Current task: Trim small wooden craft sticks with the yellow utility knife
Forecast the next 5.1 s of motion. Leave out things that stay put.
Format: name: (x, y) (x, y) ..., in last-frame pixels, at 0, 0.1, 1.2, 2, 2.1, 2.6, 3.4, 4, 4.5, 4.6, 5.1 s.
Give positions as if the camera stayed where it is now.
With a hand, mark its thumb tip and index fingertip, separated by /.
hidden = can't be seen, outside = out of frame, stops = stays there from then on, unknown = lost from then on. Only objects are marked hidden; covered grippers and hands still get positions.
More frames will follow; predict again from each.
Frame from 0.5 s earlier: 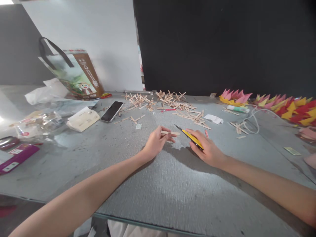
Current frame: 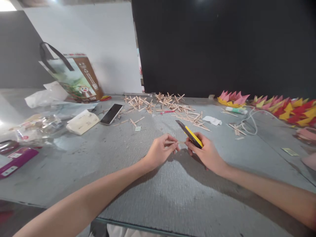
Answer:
yellow and black utility knife: (191, 135) (191, 135) (187, 146) (185, 147) (185, 147) (186, 147) (185, 148) stops
small wooden craft stick: (175, 142) (175, 143) (166, 131) (166, 132) (166, 132) (166, 132) stops
left hand: (179, 144)/(176, 145) (180, 144)/(176, 145) (172, 136)/(167, 129) (171, 137)/(166, 128) (171, 137)/(166, 128) (170, 139)/(169, 128) (168, 141)/(169, 131) (166, 142)/(170, 132) (168, 141)/(170, 131) (169, 141)/(170, 131) (167, 144)/(171, 132)
right hand: (186, 141)/(188, 141) (186, 141)/(188, 141) (186, 153)/(182, 138) (187, 153)/(179, 140) (187, 153)/(179, 140) (187, 153)/(179, 140) (186, 153)/(178, 143) stops

